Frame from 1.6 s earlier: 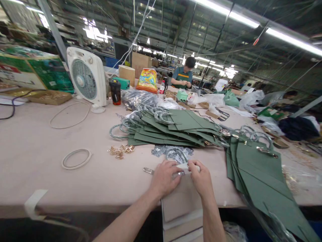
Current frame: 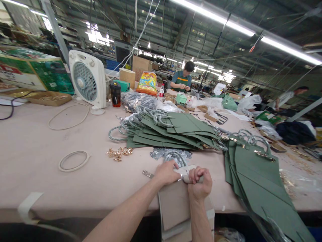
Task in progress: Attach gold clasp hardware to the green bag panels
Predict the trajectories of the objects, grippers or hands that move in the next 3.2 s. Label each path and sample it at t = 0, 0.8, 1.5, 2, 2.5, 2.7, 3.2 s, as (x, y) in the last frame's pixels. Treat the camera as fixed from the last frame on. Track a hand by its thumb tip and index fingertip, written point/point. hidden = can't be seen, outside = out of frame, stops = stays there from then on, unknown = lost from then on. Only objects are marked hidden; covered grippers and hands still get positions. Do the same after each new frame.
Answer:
grey-handled hand tool: (191, 179) (187, 176) (186, 170) (186, 172) (189, 172) (188, 172) (215, 168)
bag panel with beige backing: (179, 202) (178, 201) (177, 203) (178, 203) (178, 203) (178, 203) (186, 199)
left hand: (178, 176)/(178, 169) (178, 175)/(177, 169) (183, 182)/(183, 171) stops
right hand: (206, 170)/(199, 177) (199, 167)/(193, 174) (196, 156)/(192, 164) (193, 158)/(190, 169) (196, 160)/(193, 171) (192, 159)/(190, 171) (208, 161)/(208, 166)

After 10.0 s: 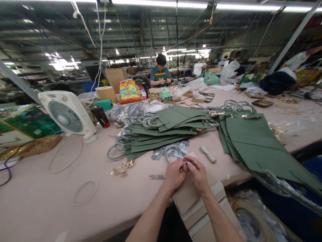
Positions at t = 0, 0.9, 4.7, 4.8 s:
bag panel with beige backing: (191, 195) (193, 194) (197, 177) (198, 180)
left hand: (185, 168)/(184, 173) (185, 170)/(187, 171) (183, 170)/(181, 164) (183, 170)/(182, 163)
right hand: (189, 163)/(186, 158) (182, 166)/(179, 162) unknown

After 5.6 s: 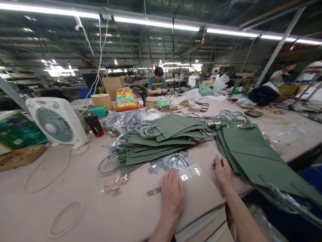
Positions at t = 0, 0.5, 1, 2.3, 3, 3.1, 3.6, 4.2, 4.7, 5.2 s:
grey-handled hand tool: (219, 160) (196, 170) (196, 178) (188, 181) (189, 181) (187, 182) (187, 183) (188, 182) (187, 183) (185, 180)
bag panel with beige backing: (197, 198) (191, 206) (191, 209) stops
right hand: (216, 158)/(215, 159) (205, 161)/(200, 161) (205, 166)/(201, 168) (194, 170)/(190, 177) (195, 171)/(191, 177) (194, 171)/(191, 178) (194, 171)/(190, 178) (194, 171)/(190, 178) (192, 173)/(189, 180) (187, 170)/(183, 178)

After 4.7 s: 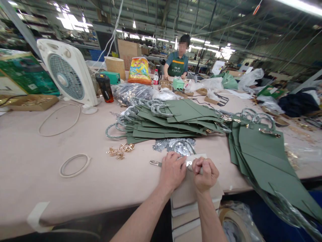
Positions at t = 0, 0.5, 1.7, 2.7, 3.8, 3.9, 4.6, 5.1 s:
grey-handled hand tool: (197, 169) (195, 165) (190, 158) (193, 160) (195, 163) (192, 164) (196, 159) (196, 159)
left hand: (186, 163)/(188, 158) (186, 163)/(188, 160) (189, 170)/(186, 160) (188, 169)/(187, 157) (185, 164)/(185, 159) (185, 164)/(186, 160) (191, 172)/(189, 158) (193, 173)/(189, 158)
right hand: (205, 161)/(199, 167) (198, 157)/(192, 163) (190, 145)/(187, 154) (199, 147)/(194, 155) (201, 151)/(196, 157) (198, 152)/(192, 158) (203, 145)/(198, 153) (201, 145)/(196, 153)

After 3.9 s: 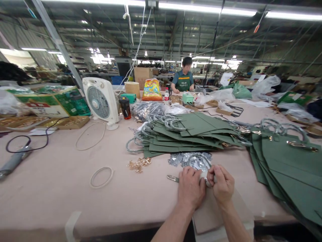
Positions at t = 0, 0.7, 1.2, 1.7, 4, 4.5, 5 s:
grey-handled hand tool: (212, 180) (215, 175) (215, 175) (209, 174) (240, 174) (238, 176) (246, 188)
bag panel with beige backing: (209, 214) (212, 213) (213, 213) (211, 210) (221, 228) (221, 228) (219, 225)
left hand: (204, 180)/(204, 175) (211, 189)/(207, 173) stops
right hand: (216, 167)/(211, 173) (221, 160)/(216, 168) (219, 160)/(215, 168) (211, 161)/(210, 172) (234, 176)/(238, 177) (232, 174)/(237, 175) (260, 181)/(252, 176)

